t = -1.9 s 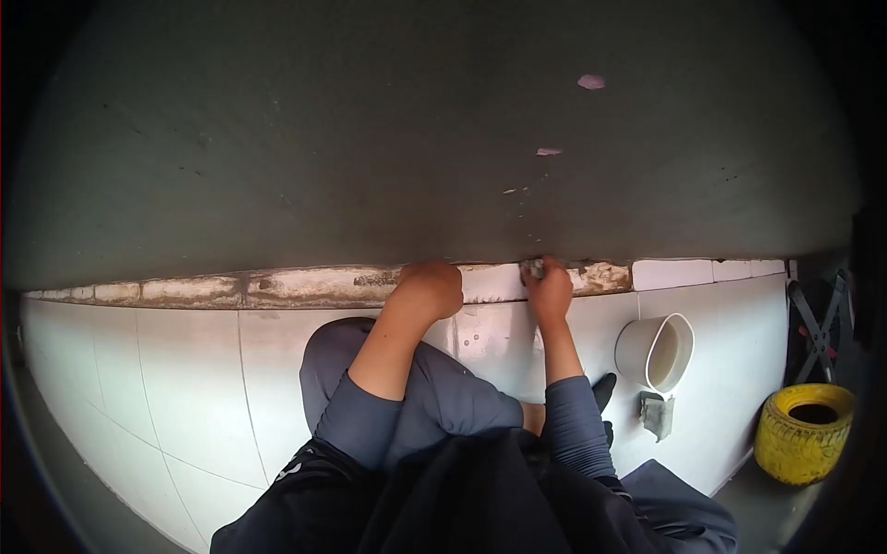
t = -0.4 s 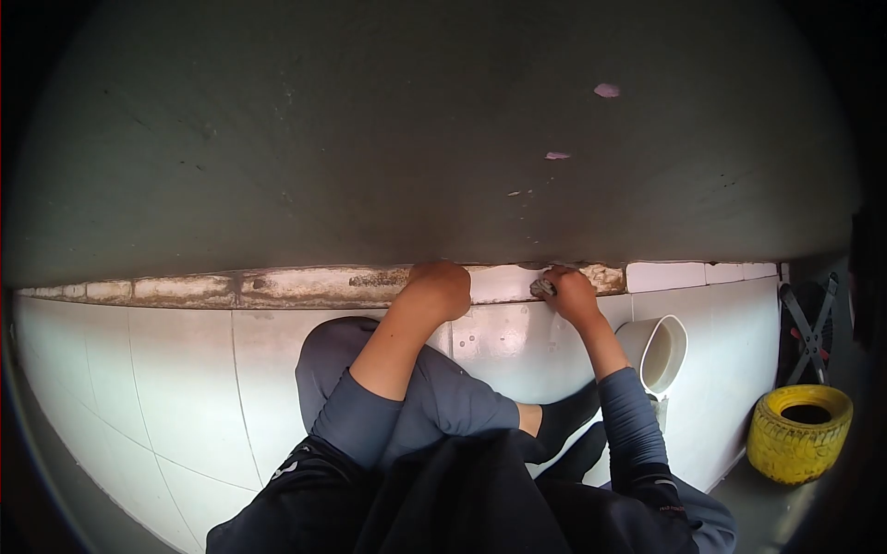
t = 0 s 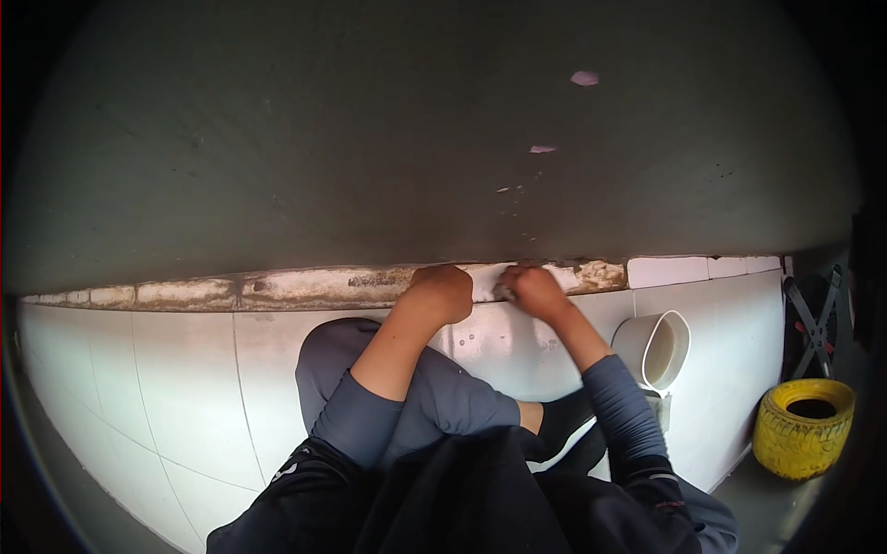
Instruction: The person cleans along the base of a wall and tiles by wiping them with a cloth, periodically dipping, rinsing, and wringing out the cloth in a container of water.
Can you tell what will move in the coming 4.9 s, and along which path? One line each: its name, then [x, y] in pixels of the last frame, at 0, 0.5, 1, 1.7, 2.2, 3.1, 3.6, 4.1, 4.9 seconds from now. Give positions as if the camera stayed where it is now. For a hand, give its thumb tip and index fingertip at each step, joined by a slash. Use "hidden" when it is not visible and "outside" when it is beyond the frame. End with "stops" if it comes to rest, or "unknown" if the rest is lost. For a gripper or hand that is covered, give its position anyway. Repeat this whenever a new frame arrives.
small gray cleaning cloth: [503, 289] [506, 285] [519, 287] [592, 270] [585, 267] [608, 267] [600, 265] [599, 268] [614, 274]
left hand: [461, 295]/[448, 296] [473, 290]/[462, 290] [473, 291]/[461, 289] [518, 354]/[509, 354] [508, 341]/[501, 342] [519, 349]/[513, 351] [520, 352]/[514, 351] [525, 347]/[519, 348] [527, 346]/[521, 347]
right hand: [514, 286]/[504, 282] [515, 283]/[514, 284] [525, 285]/[522, 282] [583, 276]/[593, 270] [581, 266]/[589, 266] [605, 262]/[613, 263] [598, 263]/[608, 262] [595, 265]/[605, 263] [611, 271]/[620, 271]

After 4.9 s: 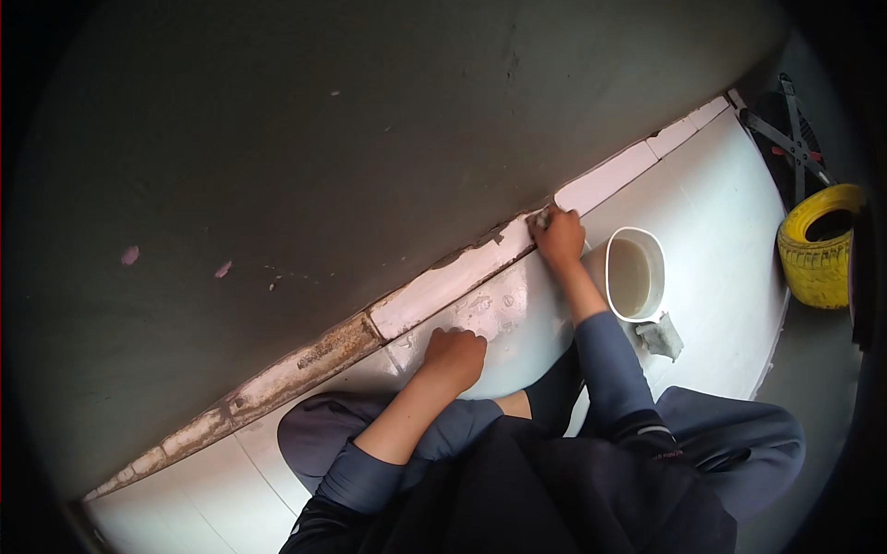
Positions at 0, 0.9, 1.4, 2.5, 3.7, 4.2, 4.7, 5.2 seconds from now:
small gray cleaning cloth: [541, 220] [526, 227] [525, 218] [515, 259] [484, 253] [498, 234] [491, 237] [481, 246]
left hand: [471, 350]/[471, 350] [467, 350]/[467, 351] [464, 352]/[464, 352] [456, 345]/[457, 342] [464, 351]/[465, 350] [457, 354]/[459, 354] [446, 355]/[445, 355] [460, 351]/[461, 349]
right hand: [535, 219]/[546, 214] [519, 232]/[529, 228] [519, 217]/[530, 212] [505, 259]/[507, 236] [480, 255]/[486, 243] [490, 239]/[499, 228] [483, 241]/[494, 231] [477, 247]/[491, 233]

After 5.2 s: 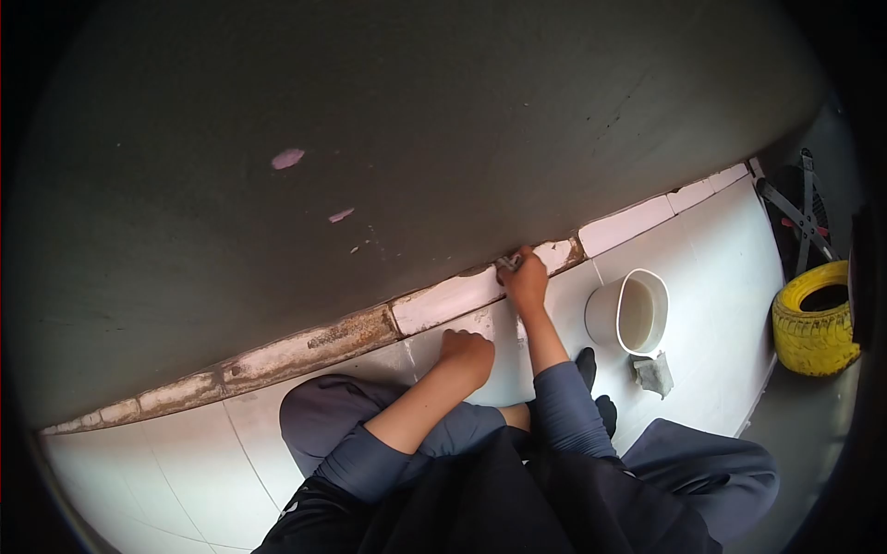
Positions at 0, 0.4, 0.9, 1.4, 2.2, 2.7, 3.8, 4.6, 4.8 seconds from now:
small gray cleaning cloth: [509, 263] [509, 263] [496, 267] [516, 285] [502, 267] [510, 264] [507, 261] [498, 265] [496, 267]
right hand: [505, 263]/[519, 253] [500, 262]/[516, 253] [489, 268]/[505, 257] [511, 273]/[507, 261] [494, 265]/[506, 256] [501, 263]/[512, 255] [499, 262]/[511, 254] [490, 266]/[503, 259] [491, 269]/[503, 260]

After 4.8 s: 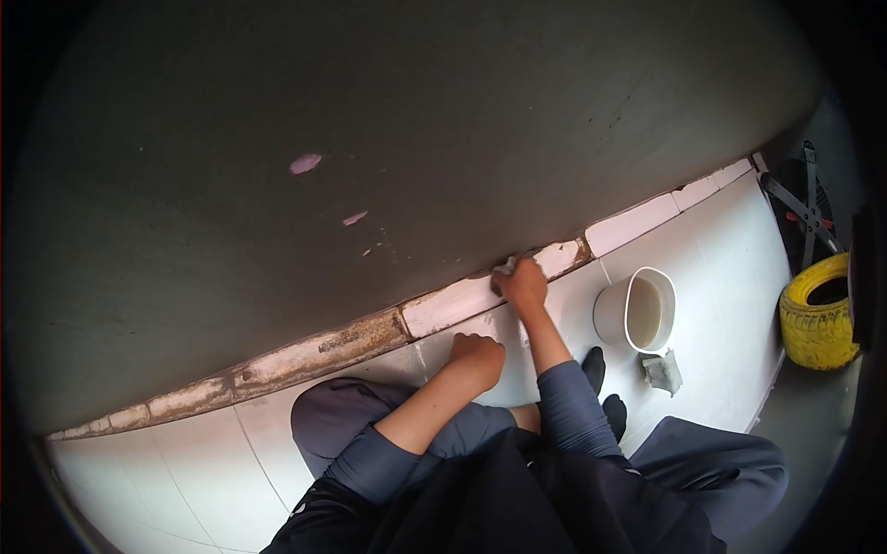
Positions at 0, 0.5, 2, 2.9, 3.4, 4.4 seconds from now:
small gray cleaning cloth: [504, 269] [507, 269] [551, 254] [532, 268] [527, 267] [765, 322]
left hand: [486, 358]/[487, 357] [472, 358]/[471, 357] [483, 354]/[483, 355] [485, 359]/[483, 358] [485, 360]/[483, 358] [531, 369]/[537, 360]
right hand: [499, 270]/[511, 262] [501, 268]/[512, 263] [546, 256]/[551, 250] [539, 276]/[530, 272] [529, 267]/[524, 266] [773, 302]/[762, 305]

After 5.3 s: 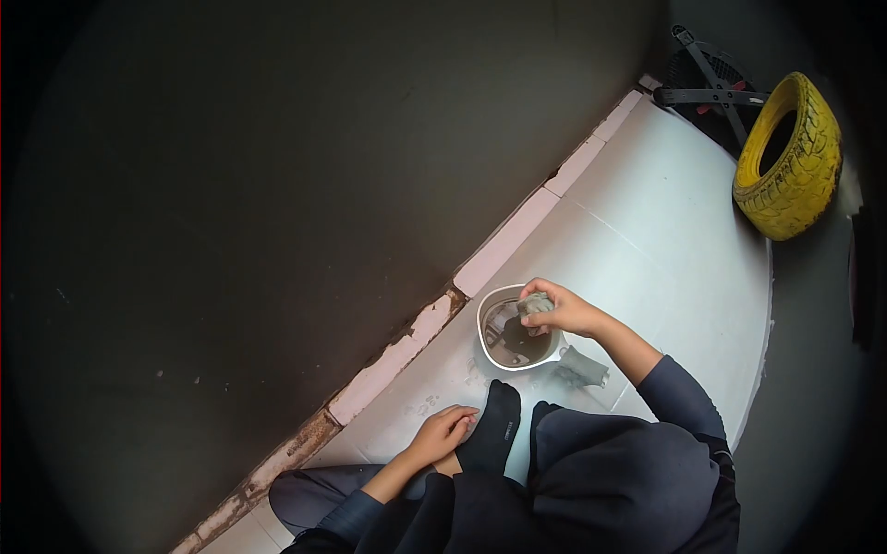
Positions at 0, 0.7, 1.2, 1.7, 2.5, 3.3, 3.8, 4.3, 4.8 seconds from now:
small gray cleaning cloth: [535, 310] [511, 316] [530, 309] [521, 294] [421, 319] [422, 319] [422, 316] [424, 315] [435, 303]
left hand: [466, 416]/[476, 407] [442, 418]/[452, 411] [452, 416]/[461, 408] [443, 429]/[451, 421] [417, 431]/[418, 427] [431, 438]/[433, 432] [428, 436]/[431, 431] stops
right hand: [525, 320]/[523, 301] [519, 319]/[503, 308] [523, 313]/[510, 305] [518, 298]/[506, 293] [416, 323]/[413, 309] [430, 323]/[419, 319] [423, 319]/[418, 317] [427, 315]/[418, 312] [438, 306]/[431, 303]

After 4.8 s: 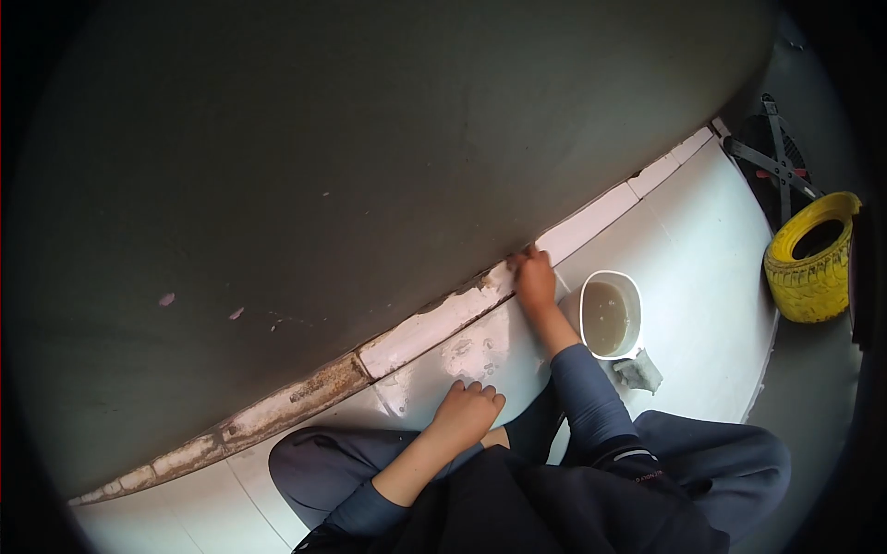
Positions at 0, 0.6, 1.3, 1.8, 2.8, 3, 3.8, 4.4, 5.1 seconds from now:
small gray cleaning cloth: [517, 262] [521, 258] [470, 292] [499, 283] [484, 294] [412, 333] [451, 300] [407, 340] [447, 322]
left hand: [488, 409]/[489, 405] [491, 406]/[489, 403] [482, 409]/[477, 398] [484, 411]/[477, 398] [478, 407]/[468, 397] [467, 412]/[454, 412] [431, 410]/[433, 407] [418, 405]/[420, 399] [420, 412]/[422, 407]
right hand: [520, 267]/[512, 260] [524, 260]/[518, 253] [477, 296]/[466, 288] [504, 286]/[496, 281] [487, 298]/[483, 293] [414, 338]/[410, 333] [454, 307]/[448, 300] [414, 343]/[405, 338] [452, 323]/[445, 324]

